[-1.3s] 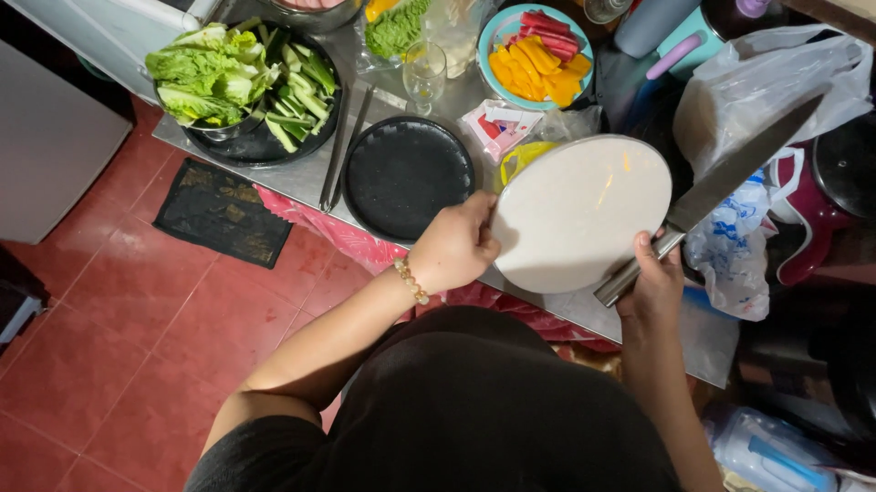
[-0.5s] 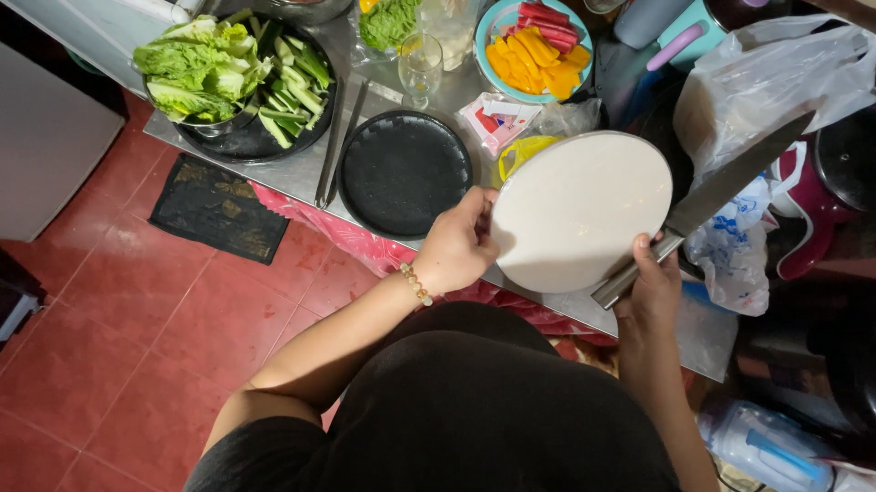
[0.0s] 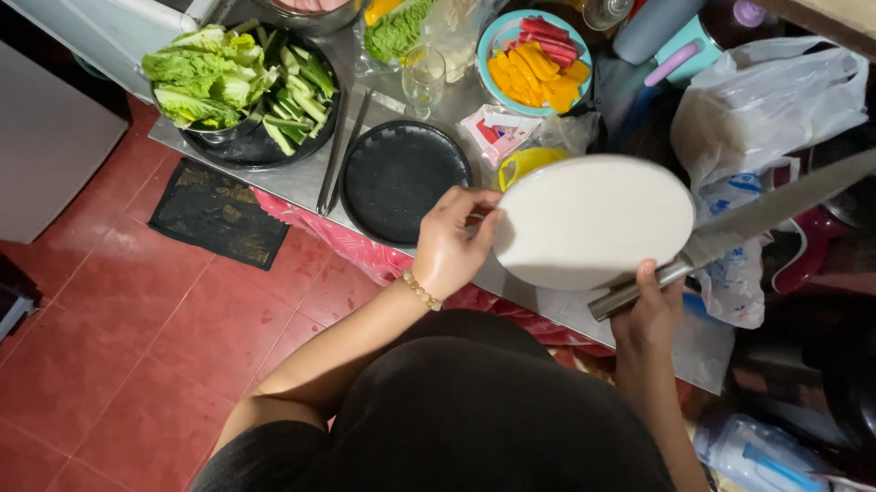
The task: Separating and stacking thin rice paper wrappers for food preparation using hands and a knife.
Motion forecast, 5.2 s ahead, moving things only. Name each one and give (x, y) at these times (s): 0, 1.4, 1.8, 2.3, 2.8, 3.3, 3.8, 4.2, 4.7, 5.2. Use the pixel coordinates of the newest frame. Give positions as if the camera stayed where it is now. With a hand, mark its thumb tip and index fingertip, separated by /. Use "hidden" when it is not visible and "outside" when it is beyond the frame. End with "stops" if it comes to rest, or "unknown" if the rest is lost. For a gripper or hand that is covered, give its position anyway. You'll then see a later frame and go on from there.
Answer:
large kitchen knife: (732, 230) (760, 232) (767, 232) (633, 195) (553, 233) hidden hidden hidden hidden hidden
stack of round rice paper wrappers: (593, 223) (587, 261) (586, 256) (516, 212) (376, 117) (548, 204) (575, 211) (567, 211) (559, 195) (558, 197)
round plastic rice paper package with colorful label: (593, 223) (587, 261) (586, 256) (516, 212) (376, 117) (548, 204) (575, 211) (567, 211) (559, 195) (558, 197)
left hand: (496, 212)/(498, 195) (501, 235)/(509, 231) (539, 219)/(552, 206) (462, 196)/(464, 180) (312, 140)/(299, 130) (467, 162)/(460, 132) (541, 171)/(521, 129) (531, 155)/(529, 125) (583, 203)/(518, 122) (588, 190)/(530, 130)
right hand: (653, 255)/(668, 242) (663, 275)/(678, 276) (655, 273)/(671, 270) (610, 276)/(616, 273) (564, 279)/(575, 262) (645, 241)/(597, 213) (624, 271)/(615, 243) (584, 283)/(585, 244) (575, 271)/(578, 219) (571, 272)/(566, 220)

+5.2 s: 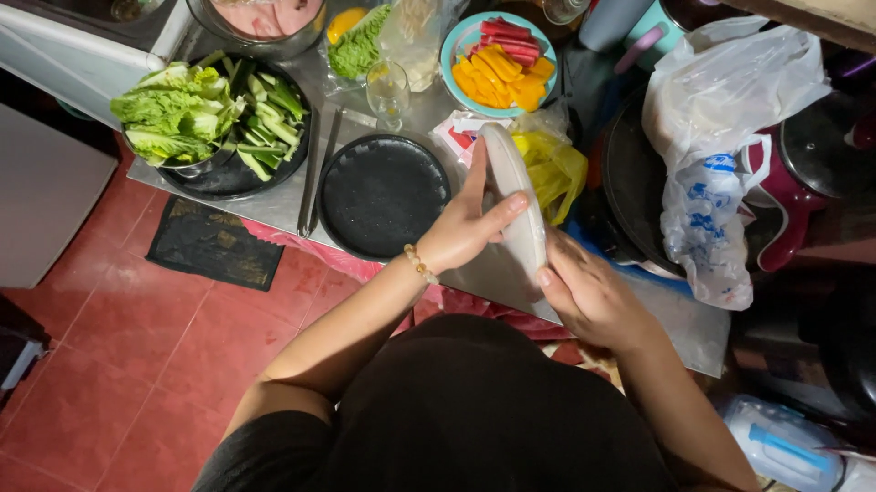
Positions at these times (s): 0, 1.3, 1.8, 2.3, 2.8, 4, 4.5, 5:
stack of round rice paper wrappers: (513, 202) (540, 206) (546, 229) (494, 281) (494, 268) (483, 250) (484, 271) (495, 258)
round plastic rice paper package with colorful label: (513, 202) (540, 206) (546, 229) (496, 285) (495, 273) (486, 255) (486, 276) (496, 265)
left hand: (534, 195)/(483, 137) (525, 270)/(533, 206) (517, 269)/(525, 231) (520, 243)/(514, 236) (518, 226)/(518, 220) (501, 212)/(497, 204) (492, 220)/(487, 223) (504, 205)/(499, 207)
right hand: (534, 275)/(525, 223) (548, 243)/(551, 229) (554, 237)/(565, 227) (521, 235)/(527, 225) (509, 256)/(518, 235) (511, 230)/(514, 220) (489, 246)/(495, 226) (506, 241)/(513, 234)

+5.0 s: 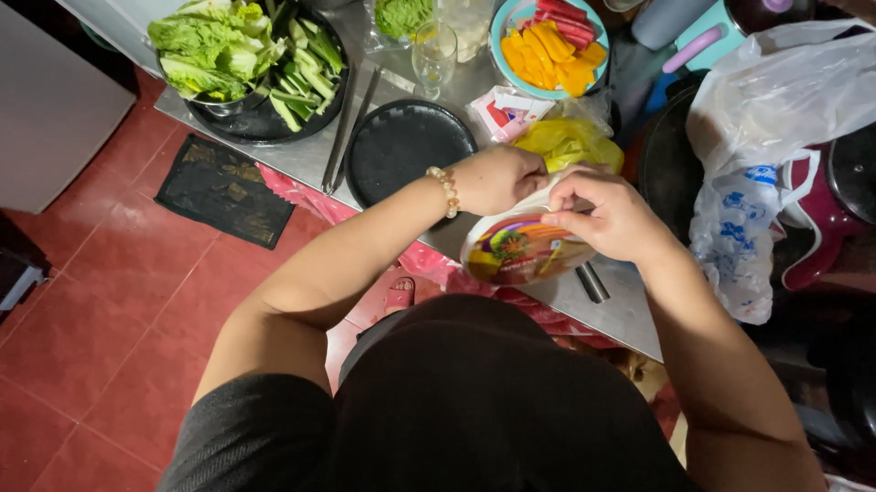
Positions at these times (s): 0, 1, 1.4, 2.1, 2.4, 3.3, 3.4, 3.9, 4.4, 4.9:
stack of round rice paper wrappers: (527, 235) (517, 252) (525, 239) (515, 245) (506, 236) (511, 250) (510, 250) (520, 232) (509, 254) (520, 238)
round plastic rice paper package with colorful label: (527, 242) (517, 257) (525, 246) (515, 251) (508, 240) (511, 255) (510, 254) (523, 237) (510, 258) (524, 244)
left hand: (544, 183)/(536, 185) (522, 200)/(524, 207) (532, 181)/(534, 186) (536, 178)/(539, 180) (521, 183)/(524, 195) (525, 181)/(529, 186) (525, 178)/(530, 184) (531, 175)/(538, 188) (508, 190)/(514, 209) (524, 172)/(528, 192)
right hand: (544, 218)/(552, 212) (516, 224)/(529, 206) (534, 214)/(540, 205) (514, 218)/(517, 211) (524, 205)/(519, 196) (510, 208)/(523, 197) (512, 205)/(521, 200) (536, 193)/(537, 187) (504, 215)/(517, 198) (524, 192)/(533, 182)

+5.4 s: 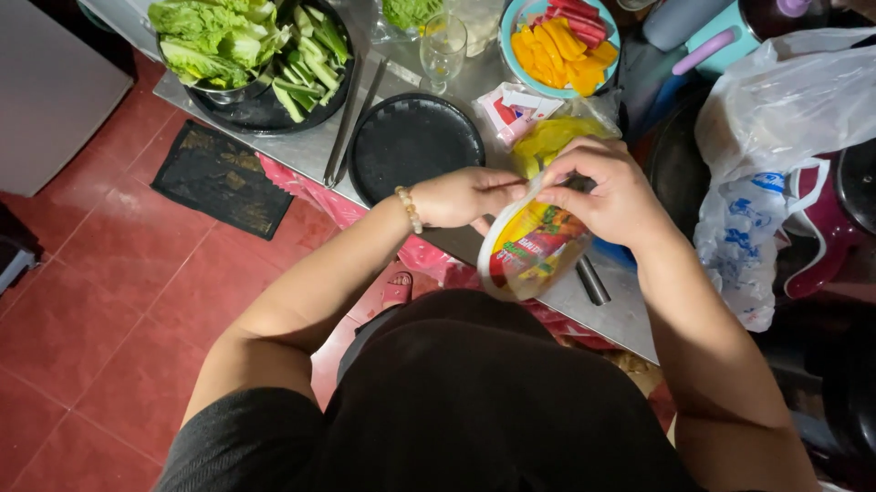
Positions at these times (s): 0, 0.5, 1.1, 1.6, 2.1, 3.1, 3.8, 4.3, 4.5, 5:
stack of round rice paper wrappers: (527, 235) (520, 215) (519, 213) (517, 219) (513, 213) (505, 205) (511, 194) (514, 214) (517, 223) (529, 223)
round plastic rice paper package with colorful label: (537, 243) (525, 230) (510, 234) (511, 241) (509, 238) (507, 243) (504, 239) (513, 237) stops
left hand: (522, 193)/(537, 198) (525, 200)/(531, 195) (523, 208)/(520, 178) (526, 192)/(536, 187) (532, 182)/(525, 182) (522, 171)/(518, 171) (527, 159)/(524, 162) (531, 169)/(550, 161) (519, 187)/(536, 152) (503, 217)/(509, 200)
right hand: (536, 194)/(542, 185) (542, 208)/(555, 199) (534, 219)/(542, 210) (524, 221)/(526, 206) (513, 223)/(515, 204) (519, 227)/(523, 223) (511, 241)/(519, 231) (508, 216)/(513, 213) (507, 219)/(506, 211) (512, 225)/(511, 218)

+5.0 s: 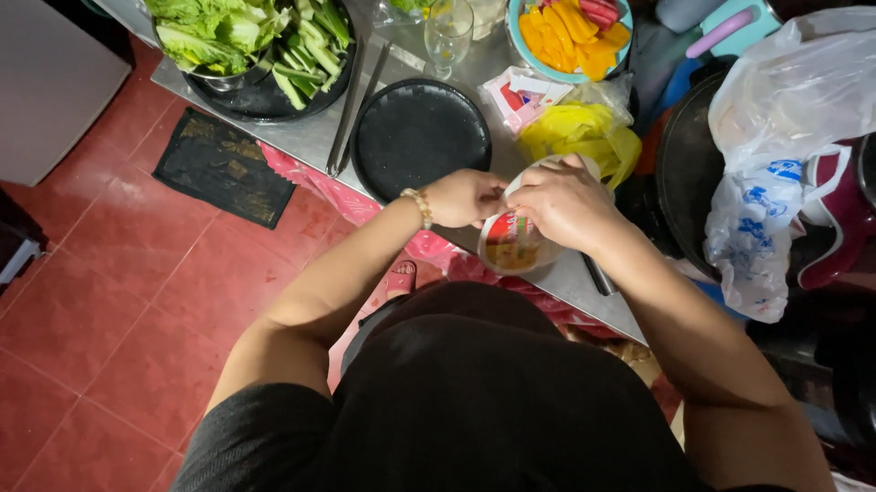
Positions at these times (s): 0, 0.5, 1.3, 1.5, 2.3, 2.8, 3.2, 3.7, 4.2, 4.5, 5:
stack of round rice paper wrappers: (534, 213) (532, 189) (532, 180) (532, 183) (532, 185) (534, 186) (535, 189) (543, 192) (540, 201) (550, 197) (553, 196)
round plastic rice paper package with colorful label: (520, 232) (521, 235) (520, 240) (520, 242) (578, 253) (562, 285) (608, 289) (624, 295) (602, 302) stops
left hand: (508, 207)/(514, 189) (502, 194)/(493, 188) (489, 175)/(484, 174) (487, 175)/(483, 172) (473, 176)/(471, 171) (476, 184)/(475, 183) (478, 198)/(475, 195) (495, 224)/(486, 206) (490, 226)/(474, 215) (495, 229)/(486, 198) (509, 203)/(502, 186)
right hand: (517, 215)/(516, 207) (523, 214)/(523, 214) (537, 232)/(542, 240) (538, 237)/(540, 242) (551, 287)/(544, 285) (564, 310)/(560, 305) (598, 331)/(583, 320) (636, 355)/(621, 338) (603, 363)/(602, 344) (594, 359)/(601, 341) (594, 354)/(628, 337)

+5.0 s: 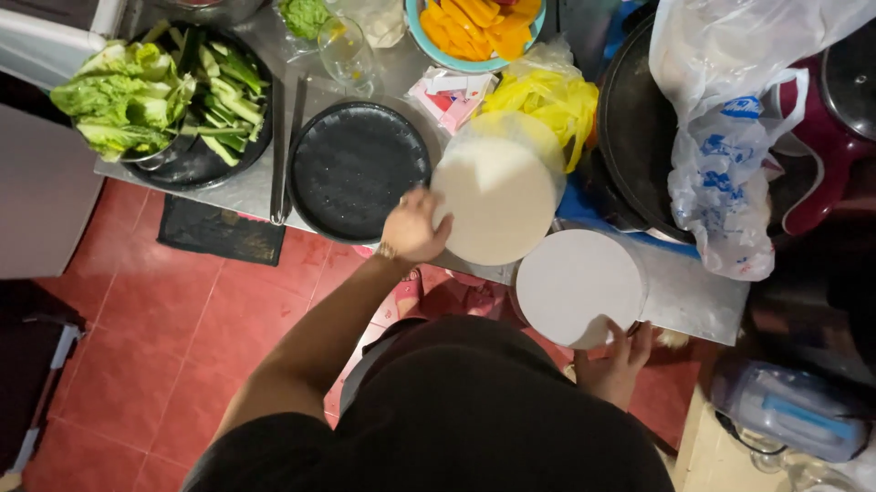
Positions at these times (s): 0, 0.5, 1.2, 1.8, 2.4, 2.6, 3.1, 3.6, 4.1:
left hand: (452, 213)/(443, 196) (456, 144)/(457, 111) (444, 188)/(436, 163) (439, 211)/(437, 182) (347, 219)/(347, 197) (338, 218)/(336, 197) (361, 202)/(358, 181) (348, 213)/(343, 194) (131, 198)/(116, 197)
right hand: (575, 348)/(603, 326) (589, 336)/(619, 312) (617, 321)/(638, 320) (586, 330)/(619, 316) (591, 318)/(610, 321) (629, 273)/(679, 264) (697, 183)/(740, 167) (615, 172)/(621, 158) (371, 205)/(365, 190)

